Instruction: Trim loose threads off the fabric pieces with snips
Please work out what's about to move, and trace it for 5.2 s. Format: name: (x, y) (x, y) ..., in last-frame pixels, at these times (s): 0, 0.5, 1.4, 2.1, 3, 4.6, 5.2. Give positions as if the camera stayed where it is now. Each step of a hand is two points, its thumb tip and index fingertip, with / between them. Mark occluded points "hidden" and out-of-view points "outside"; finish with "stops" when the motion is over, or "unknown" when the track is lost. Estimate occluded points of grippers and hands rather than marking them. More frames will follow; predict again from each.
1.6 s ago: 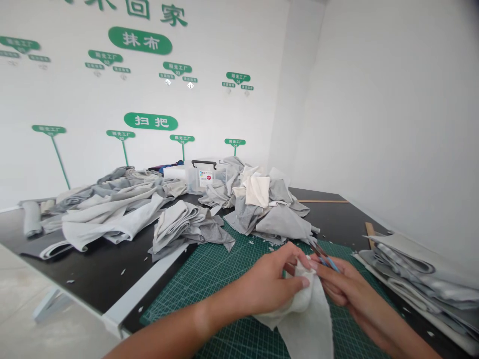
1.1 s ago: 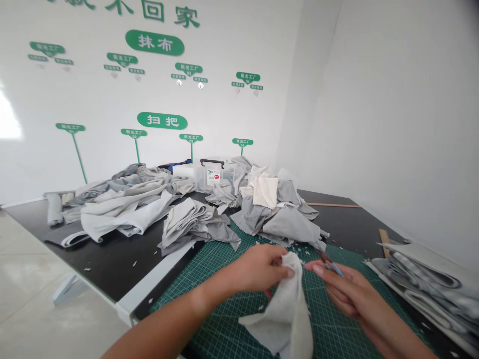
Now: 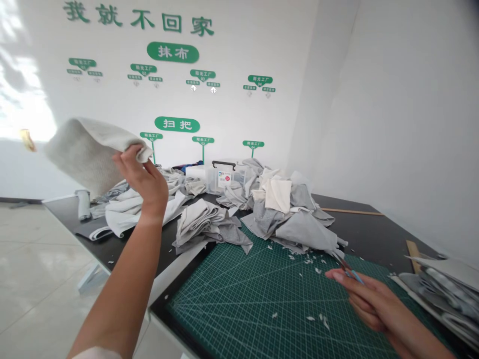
blue-handled thread snips: (350, 271) (344, 271) (350, 272) (349, 273) (328, 310) (427, 266) (332, 280)
small off-white fabric piece: (94, 155) (145, 198) stops
large cream fabric piece with grey backing: (196, 211) (196, 211) (196, 211) (206, 208) (306, 271) (329, 268) (311, 307)
left hand: (144, 158)/(142, 148) (212, 205)/(203, 204) (209, 211)/(204, 215) (201, 208)/(199, 210) (300, 246)/(304, 253) (273, 222)/(270, 227) (292, 266)/(290, 265)
right hand: (334, 272)/(339, 288) (332, 274)/(333, 286) (335, 273)/(347, 294) (335, 274)/(343, 293) (314, 308)/(311, 278) (395, 261)/(429, 300) (326, 280)/(323, 281)

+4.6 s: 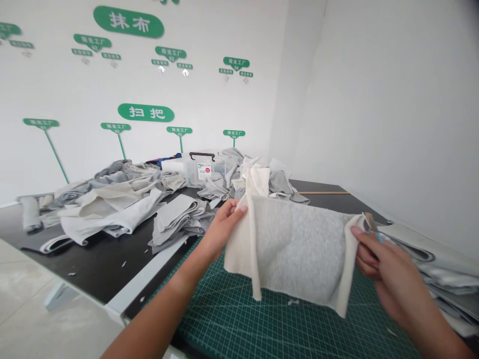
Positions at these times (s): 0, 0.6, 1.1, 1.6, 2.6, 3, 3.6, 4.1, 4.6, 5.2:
blue-handled thread snips: (376, 232) (302, 256) (294, 267) (306, 268) (328, 271) (351, 237) (335, 251) (323, 262) (323, 269) (320, 271)
large cream fabric piece with grey backing: (292, 247) (280, 284) (280, 296) (281, 298) (282, 267) (293, 255) (284, 280) (267, 301) (271, 311) (271, 316)
left hand: (246, 209)/(245, 215) (267, 248)/(266, 248) (282, 269)/(282, 267) (282, 282)/(280, 276) (249, 227)/(251, 231) (238, 202)/(241, 207) (220, 194)/(223, 193) (236, 234)/(240, 234) (302, 272)/(302, 275) (302, 270)/(304, 268)
right hand: (352, 231)/(376, 260) (297, 256)/(295, 257) (283, 265)/(282, 274) unknown

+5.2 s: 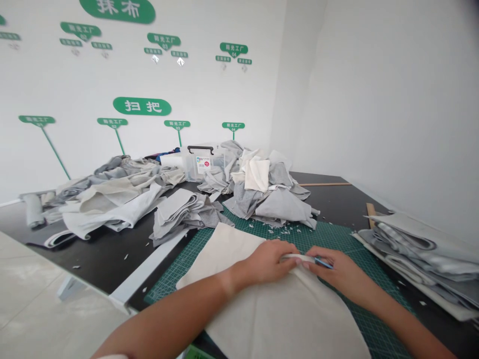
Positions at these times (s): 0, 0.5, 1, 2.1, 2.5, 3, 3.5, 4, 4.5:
blue-handled thread snips: (319, 261) (315, 255) hidden (315, 254) (315, 252) (316, 252) stops

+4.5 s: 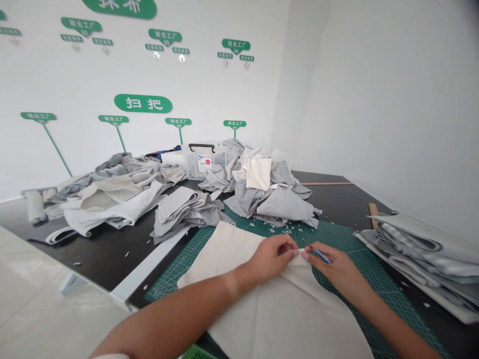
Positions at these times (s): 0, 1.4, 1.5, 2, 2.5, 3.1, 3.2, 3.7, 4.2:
blue-handled thread snips: (320, 254) (314, 255) (314, 255) (312, 253) (309, 254) hidden hidden hidden hidden
right hand: (305, 253)/(306, 255) (306, 251)/(307, 263) (306, 250)/(309, 265) (307, 252)/(309, 265) (305, 254)/(312, 269) stops

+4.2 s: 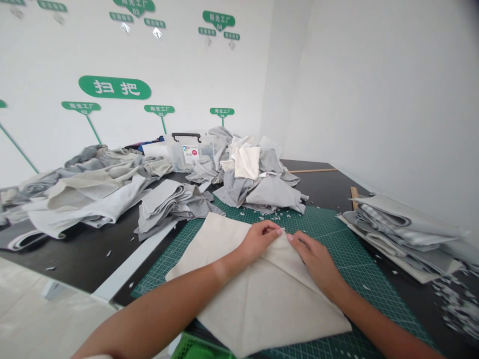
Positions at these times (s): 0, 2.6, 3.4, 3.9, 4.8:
large cream fabric piece with grey backing: (256, 285) (278, 280) (278, 278) (279, 276) (278, 273)
left hand: (284, 231)/(283, 234) (227, 228)/(221, 225) (228, 221)/(226, 223) (228, 222)/(234, 218) (233, 211)/(235, 214)
right hand: (291, 237)/(298, 251) (332, 236)/(338, 241) stops

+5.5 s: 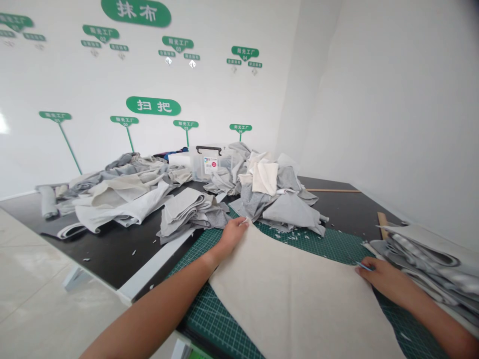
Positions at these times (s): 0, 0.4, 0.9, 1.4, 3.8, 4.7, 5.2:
blue-handled thread snips: (364, 265) (364, 266) (364, 267) (372, 261) (279, 235) (269, 238) (269, 237)
left hand: (249, 224)/(250, 226) (250, 223)/(249, 223) (250, 222)/(251, 224) (254, 223)/(255, 228) (265, 235)/(264, 236) stops
right hand: (356, 266)/(361, 271) (356, 266)/(361, 272) (357, 267)/(361, 271) (364, 260)/(369, 264) (270, 236)/(269, 238) (274, 232)/(275, 245) (272, 234)/(275, 247)

